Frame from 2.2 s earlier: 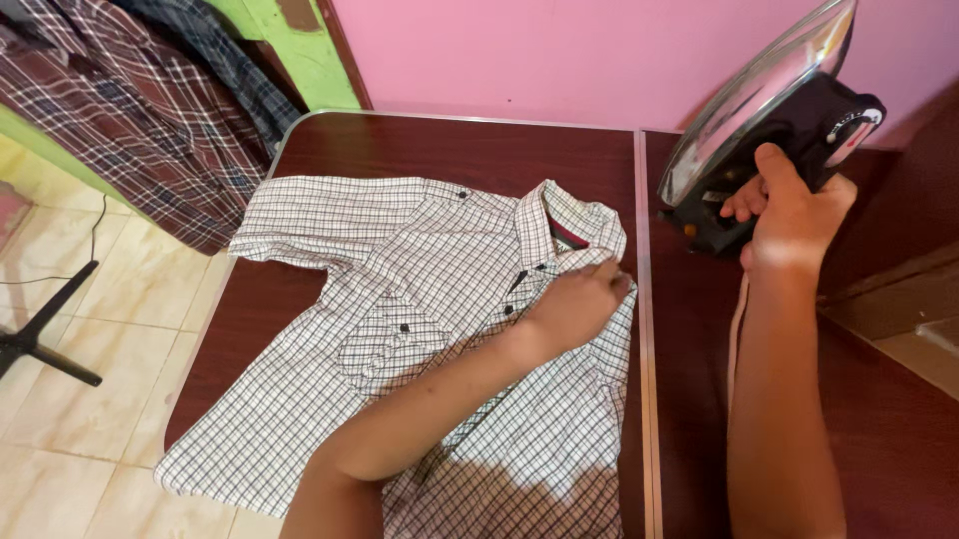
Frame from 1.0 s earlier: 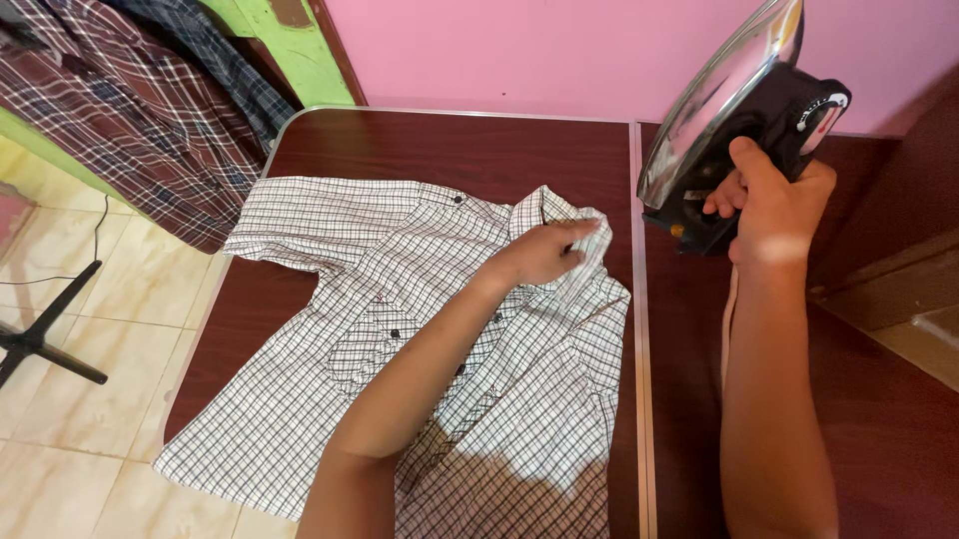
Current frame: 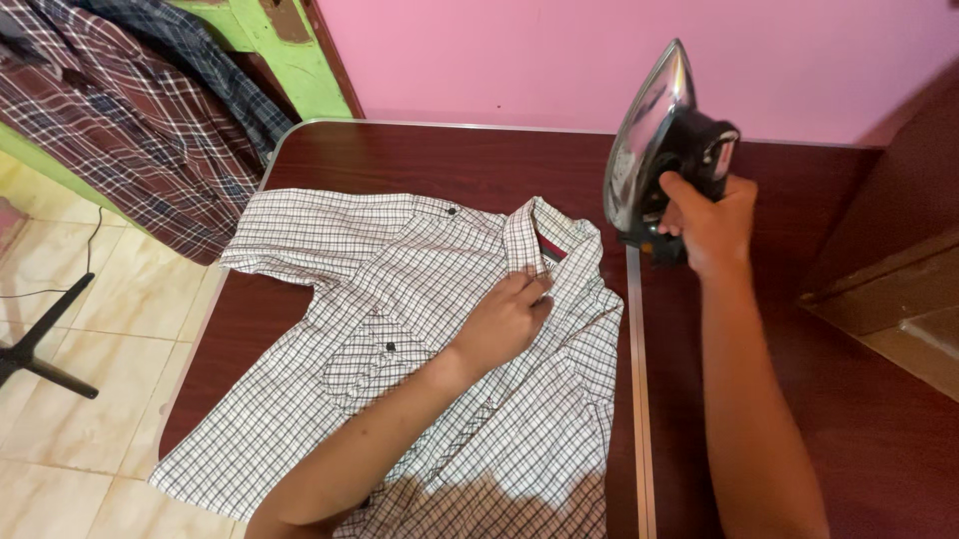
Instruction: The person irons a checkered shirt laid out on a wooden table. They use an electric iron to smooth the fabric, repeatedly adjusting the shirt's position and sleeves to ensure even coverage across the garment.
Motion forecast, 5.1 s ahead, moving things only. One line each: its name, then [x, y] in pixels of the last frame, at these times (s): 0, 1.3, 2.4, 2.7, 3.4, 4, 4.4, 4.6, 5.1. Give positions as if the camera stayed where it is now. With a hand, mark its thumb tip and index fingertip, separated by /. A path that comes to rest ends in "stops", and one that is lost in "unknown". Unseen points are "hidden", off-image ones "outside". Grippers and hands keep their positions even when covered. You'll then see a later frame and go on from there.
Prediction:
black and chrome electric iron: [664, 157] [574, 224] [568, 256] [564, 234] [565, 230] [561, 243] [547, 225] stops
left hand: [540, 313]/[546, 301] [542, 316]/[527, 268] [537, 323]/[520, 271] stops
right hand: [666, 175]/[673, 199] [561, 188]/[583, 204] [549, 199]/[592, 222] [538, 175]/[581, 203] [542, 175]/[567, 188] [529, 186]/[574, 210] [521, 167]/[563, 183] [523, 169]/[537, 142] [531, 179]/[530, 142]

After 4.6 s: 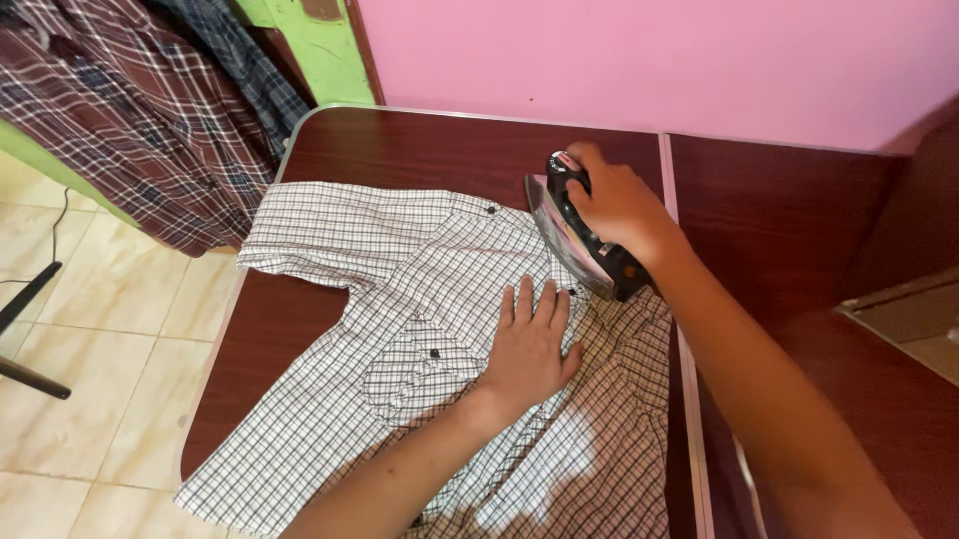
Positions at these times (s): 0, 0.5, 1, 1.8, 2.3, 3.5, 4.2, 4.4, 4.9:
black and chrome electric iron: [583, 234] [591, 239] [584, 244] [579, 248] [577, 249] [564, 254] [577, 265] [578, 265] [599, 241]
left hand: [579, 348]/[561, 292] [577, 347]/[557, 290] [576, 345]/[556, 290] [483, 260]/[469, 215] [487, 242]/[456, 200] [459, 233]/[459, 196] [461, 235]/[460, 196] [462, 234]/[460, 195] [437, 218]/[427, 175]
right hand: [571, 179]/[582, 151] [580, 191]/[578, 150] [573, 208]/[561, 167] [563, 213]/[545, 175] [563, 211]/[548, 176] [550, 226]/[530, 193] [565, 243]/[541, 212] [569, 241]/[546, 212] [576, 205]/[558, 170]

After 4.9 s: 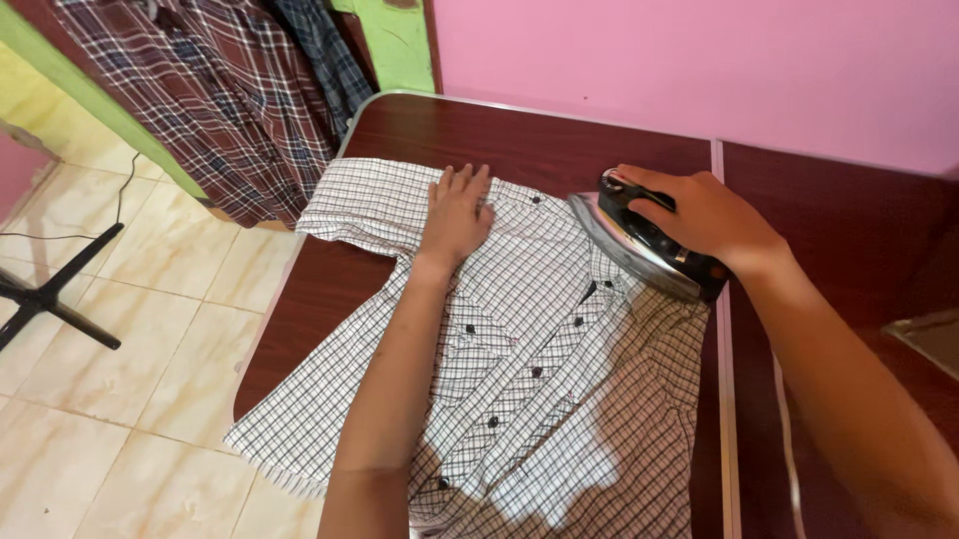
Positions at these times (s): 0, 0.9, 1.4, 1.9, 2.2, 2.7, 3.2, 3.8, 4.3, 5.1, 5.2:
black and chrome electric iron: [650, 240] [535, 230] [546, 228] [540, 255] [528, 263] [549, 223] [528, 259] [526, 262] [514, 275] [502, 295] [503, 297]
left hand: [489, 209]/[485, 168] [463, 201]/[457, 176] [462, 201]/[457, 175] [449, 203]/[446, 178] [446, 201]/[444, 177] [445, 198]/[442, 175] [445, 198]/[443, 174] [431, 210]/[434, 202] [412, 227]/[409, 206] [400, 230]/[403, 205] [400, 229]/[403, 204]
right hand: [631, 202]/[616, 168] [518, 189]/[518, 151] [528, 184]/[529, 147] [519, 230]/[503, 194] [508, 245]/[482, 216] [536, 183]/[533, 146] [514, 237]/[488, 209] [504, 237]/[480, 210] [492, 247]/[464, 221] [486, 283]/[450, 260] [489, 286]/[453, 264]

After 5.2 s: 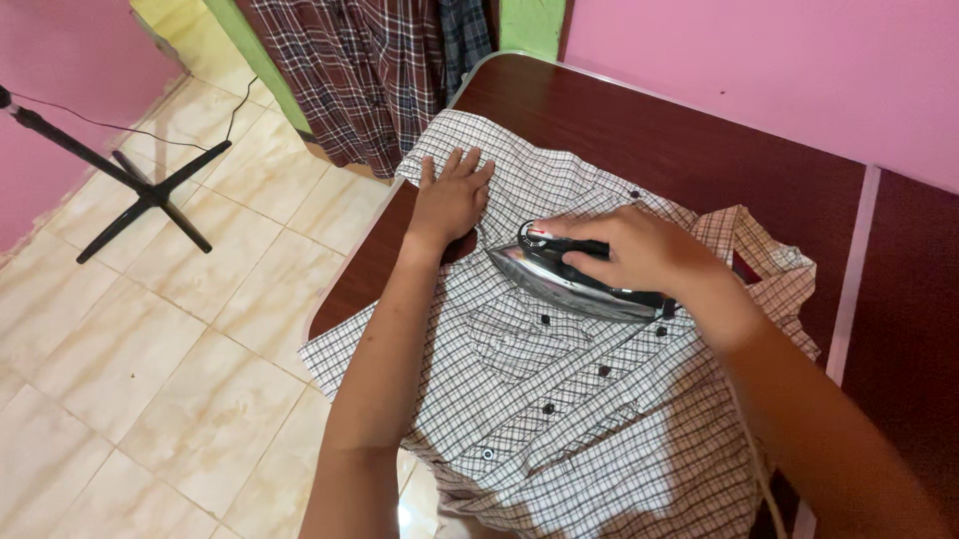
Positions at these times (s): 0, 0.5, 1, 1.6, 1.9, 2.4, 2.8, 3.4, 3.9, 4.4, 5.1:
black and chrome electric iron: [578, 277] [588, 256] [599, 278] [593, 281] [588, 290] [586, 267] [586, 270] [587, 280] [588, 281] [606, 258] [626, 238]
left hand: [482, 188]/[490, 164] [482, 186]/[489, 162] [485, 184]/[491, 161] [483, 184]/[487, 161] [482, 183]/[486, 161] [482, 191]/[487, 176] [492, 246]/[497, 205] [494, 233]/[499, 201] stops
right hand: [566, 262]/[534, 232] [572, 228]/[555, 194] [588, 259]/[559, 227] [583, 265]/[550, 237] [577, 279]/[542, 251] [567, 246]/[542, 212] [567, 243]/[544, 209] [575, 263]/[543, 232] [574, 262]/[545, 232] [587, 227]/[572, 190] [615, 197]/[617, 154]

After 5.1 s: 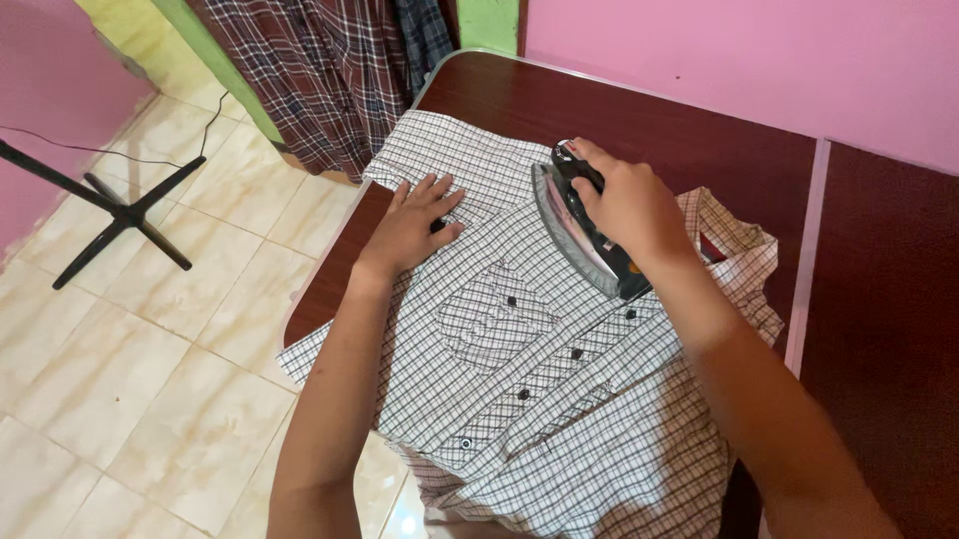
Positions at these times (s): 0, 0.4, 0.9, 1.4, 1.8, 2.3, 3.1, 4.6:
black and chrome electric iron: [587, 225] [570, 252] [566, 257] [579, 238] [621, 279] [668, 393] [686, 390] [610, 236]
left hand: [464, 229]/[465, 196] [462, 231]/[462, 195] [458, 217]/[461, 193] [459, 218]/[463, 190] [457, 221]/[460, 188] [501, 234]/[515, 200] [556, 291]/[566, 249] [548, 284]/[514, 210]
right hand: [574, 185]/[575, 143] [553, 226]/[533, 189] [548, 231]/[525, 199] [560, 207]/[545, 167] [615, 247]/[599, 198] [660, 372]/[640, 314] [687, 372]/[676, 322] [605, 197]/[599, 153]

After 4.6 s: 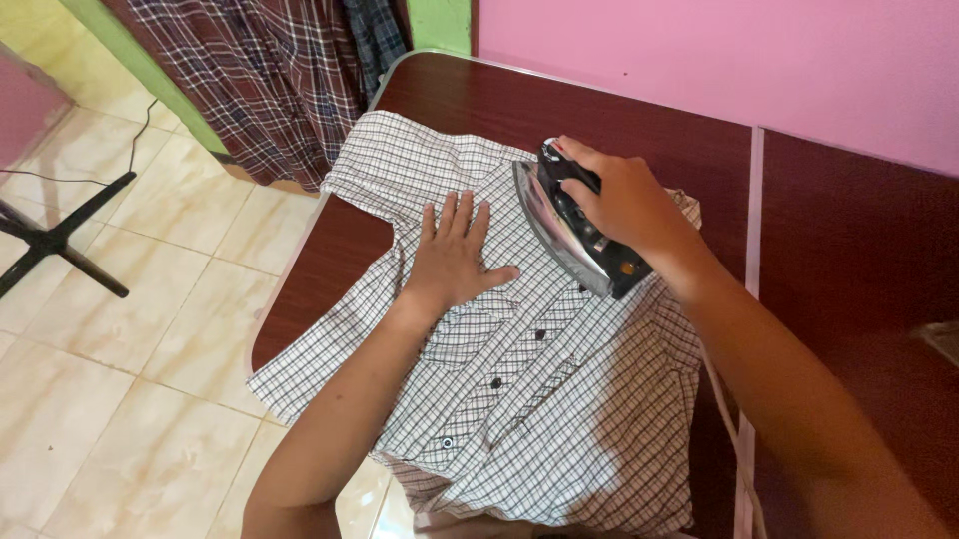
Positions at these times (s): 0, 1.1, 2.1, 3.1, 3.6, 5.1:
black and chrome electric iron: [577, 222] [561, 232] [578, 220] [523, 233] [516, 232] [499, 238]
left hand: [518, 275]/[479, 203] [441, 216]/[440, 185] [429, 203]/[421, 171] [405, 198]/[408, 174] stops
right hand: [569, 183]/[559, 140] [543, 205]/[522, 171] [559, 185]/[540, 151] [497, 225]/[497, 187] [491, 219]/[493, 188] [472, 226]/[468, 193]

